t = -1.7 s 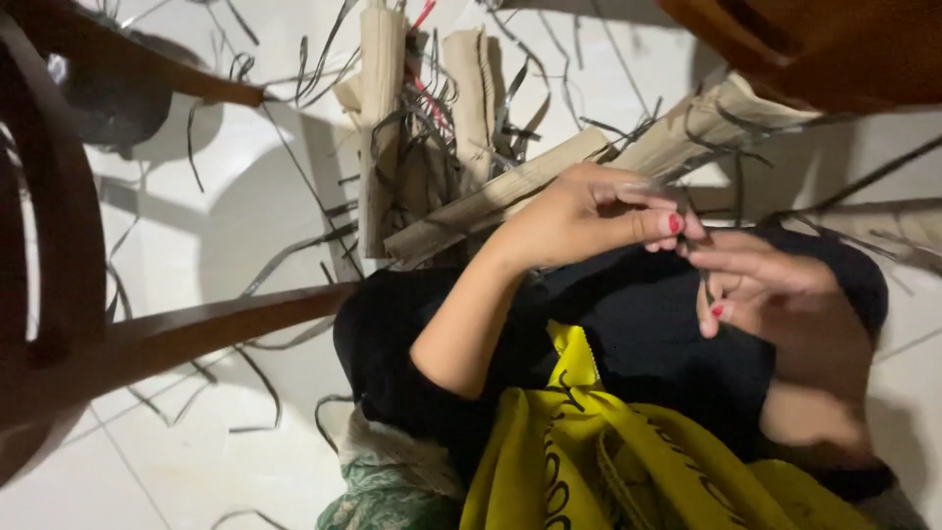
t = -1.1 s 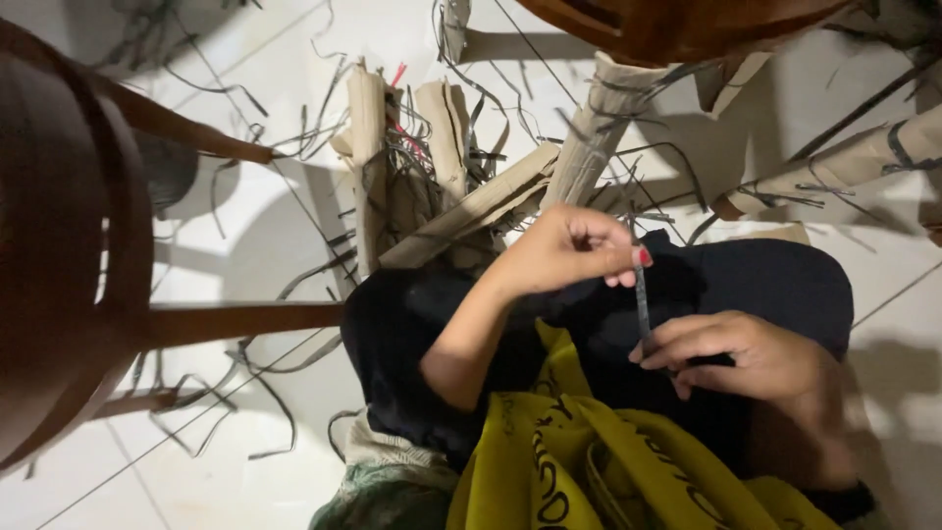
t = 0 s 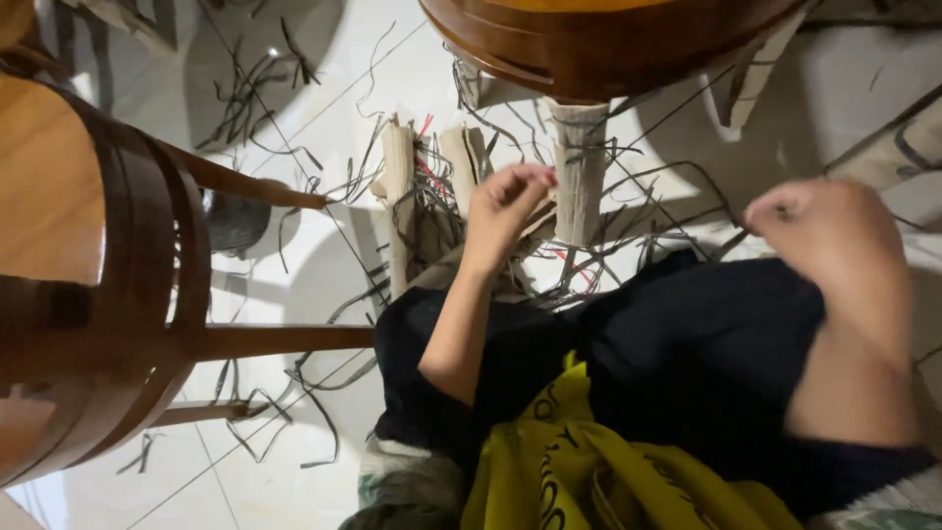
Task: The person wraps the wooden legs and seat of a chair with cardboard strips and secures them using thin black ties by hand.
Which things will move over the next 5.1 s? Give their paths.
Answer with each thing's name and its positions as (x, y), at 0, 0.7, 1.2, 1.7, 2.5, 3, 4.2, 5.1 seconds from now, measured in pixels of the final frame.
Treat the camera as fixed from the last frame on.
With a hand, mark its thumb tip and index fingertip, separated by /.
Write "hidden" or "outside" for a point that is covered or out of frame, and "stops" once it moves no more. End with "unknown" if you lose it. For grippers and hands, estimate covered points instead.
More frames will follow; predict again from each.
thin black tie: (648, 174) (594, 164) (594, 175) (595, 191) (594, 206) (597, 202) (594, 209) (605, 203)
left hand: (545, 181)/(553, 177) (543, 151)/(559, 144) (550, 181)/(552, 164) (536, 213)/(543, 209) (591, 218)/(601, 201) (584, 213)/(592, 206) (581, 215)/(582, 215) (584, 226)/(585, 228)
right hand: (755, 216)/(749, 220) (613, 165)/(619, 163) (630, 173)/(637, 179) (645, 198)/(675, 216) (591, 225)/(584, 210) (607, 206)/(600, 198) (604, 205)/(615, 210) (630, 193)/(623, 218)

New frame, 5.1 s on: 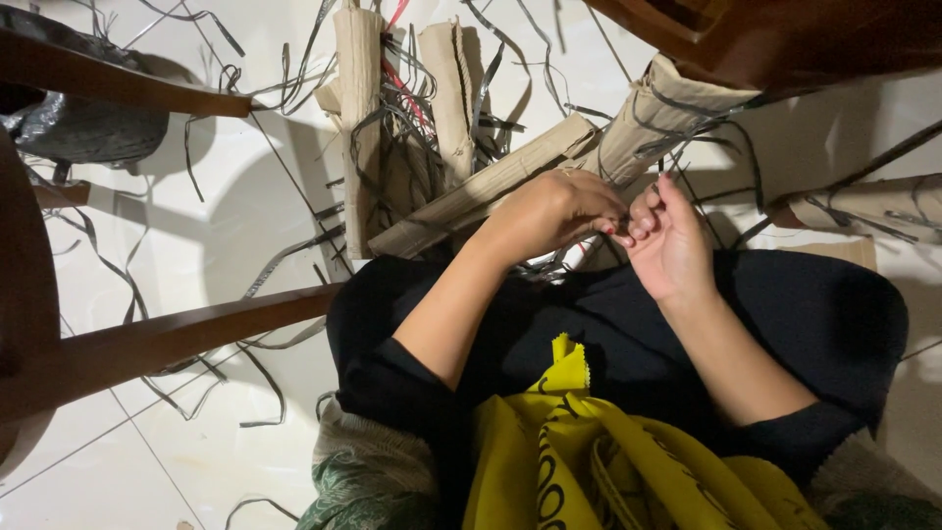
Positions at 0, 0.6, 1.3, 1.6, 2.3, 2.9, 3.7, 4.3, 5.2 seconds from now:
thin black tie: (648, 191) (641, 191) (622, 199) (627, 192) (632, 176) (648, 177) (636, 180) (641, 180) (643, 194)
left hand: (625, 234)/(621, 230) (614, 230)/(609, 227) (587, 165)/(589, 197) (575, 148)/(578, 167) (585, 153)/(588, 173) (618, 177)/(623, 182) (628, 184)/(631, 181) (627, 185)/(629, 180) (635, 191)/(634, 182)
right hand: (674, 175)/(655, 205) (651, 188)/(645, 208) (637, 230)/(642, 243) (664, 220)/(654, 230) (648, 152)/(645, 165) (674, 188)/(691, 204) (645, 189)/(644, 215) (662, 184)/(658, 189) (674, 214)/(655, 213)

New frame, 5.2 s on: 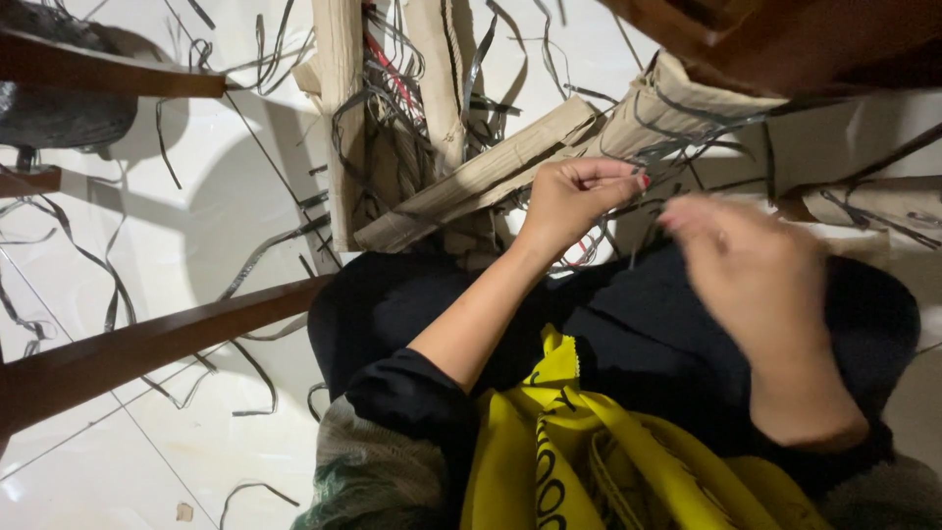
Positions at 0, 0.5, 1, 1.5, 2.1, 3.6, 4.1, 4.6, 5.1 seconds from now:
thin black tie: (648, 188) (640, 185) (642, 174) (649, 174) (651, 176) (661, 146) (671, 131) stops
left hand: (639, 185)/(639, 175) (638, 193)/(637, 171) (637, 180)/(639, 173) (647, 196)/(647, 182) (641, 195)/(642, 180) (596, 175)/(600, 178) (535, 201)/(523, 174) (548, 176)/(551, 154) (546, 190)/(557, 171)
right hand: (681, 214)/(660, 213) (644, 180)/(645, 176) (639, 180)/(647, 172) (653, 184)/(656, 172) (650, 183)/(663, 171) (716, 148)/(708, 139) (638, 223)/(645, 231) (558, 216)/(575, 214) (556, 215)/(563, 216)

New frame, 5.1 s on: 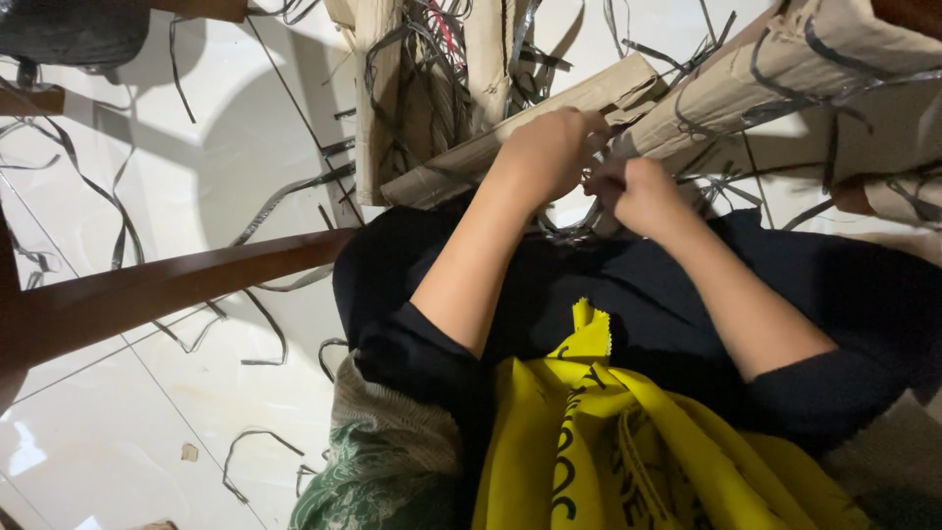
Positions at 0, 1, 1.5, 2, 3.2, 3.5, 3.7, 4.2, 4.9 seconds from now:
thin black tie: (596, 165) (674, 188) (749, 143) (672, 129) (657, 190) (659, 179) (652, 168) (644, 165) (641, 177)
left hand: (590, 156)/(603, 137) (609, 192)/(598, 197) (625, 107)/(630, 53) (620, 138)/(625, 132) (659, 187)/(678, 188) (672, 169)/(670, 174) (651, 164)/(658, 152) (651, 177)/(632, 166) (602, 133)/(622, 141)
right hand: (591, 184)/(597, 186) (737, 187)/(739, 191) (775, 107)/(769, 129) (716, 122)/(711, 144) (679, 177)/(676, 167) (662, 177)/(665, 178) (655, 178)/(651, 183) (656, 187)/(652, 186) (682, 188)/(682, 183)

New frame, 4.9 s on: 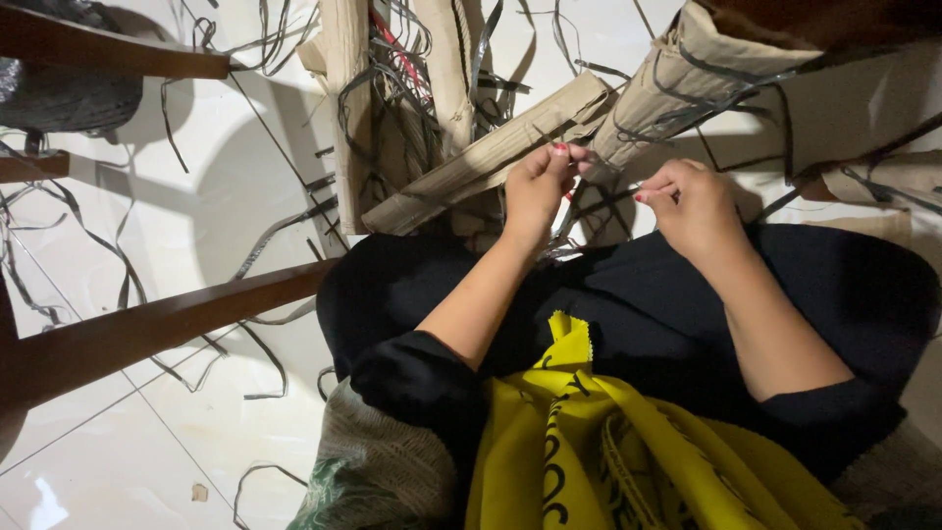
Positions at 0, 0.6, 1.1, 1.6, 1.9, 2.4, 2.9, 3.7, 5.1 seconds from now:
thin black tie: (606, 184) (635, 162) (649, 171) (631, 190) (629, 186) (634, 181) (631, 176) stops
left hand: (564, 146)/(583, 151) (603, 162)/(609, 169) (627, 177)/(627, 175) (633, 172)/(627, 162) (632, 171)/(628, 162) (631, 168)/(626, 161) (633, 168)/(628, 169) (637, 176)/(629, 174) (633, 183)/(626, 182)
right hand: (648, 190)/(647, 186) (671, 147)/(673, 158) (667, 175)/(673, 175) (636, 206)/(637, 202) (635, 191)/(640, 197) (636, 185)/(644, 173) (638, 190)/(643, 176) (639, 188)/(645, 176) (648, 173)/(658, 167)

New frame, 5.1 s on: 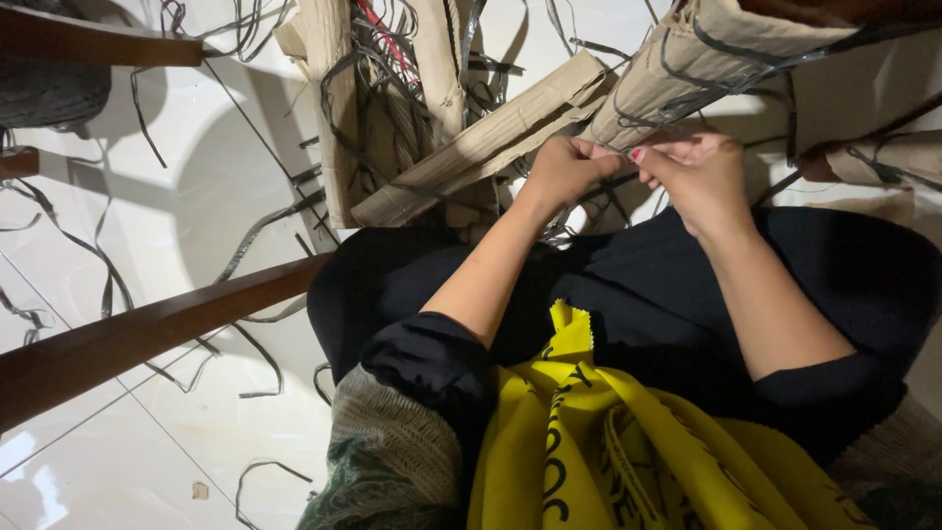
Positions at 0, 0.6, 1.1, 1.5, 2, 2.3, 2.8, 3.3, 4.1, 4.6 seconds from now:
thin black tie: (627, 156) (631, 160) (631, 148) (641, 130) (628, 119) stops
thin black tie: hidden hidden hidden hidden (626, 174) (603, 186) (656, 165) (711, 152) (618, 146) (611, 162)
left hand: (625, 166)/(618, 165) (621, 173)/(624, 161) (609, 166)/(602, 163) (597, 157)/(592, 168) (578, 208)/(560, 199) (570, 213)/(558, 212) (558, 200)/(554, 195) (561, 146)/(570, 141) (574, 133)/(580, 117) (573, 175)/(559, 167)
right hand: (640, 156)/(651, 150) (642, 156)/(648, 148) (656, 153)/(657, 149) (679, 129)/(673, 135) (681, 163)/(718, 150) (638, 177)/(654, 177) (738, 135)/(755, 143) (856, 84)/(894, 32) (663, 108)/(673, 97) (628, 163)/(648, 168)

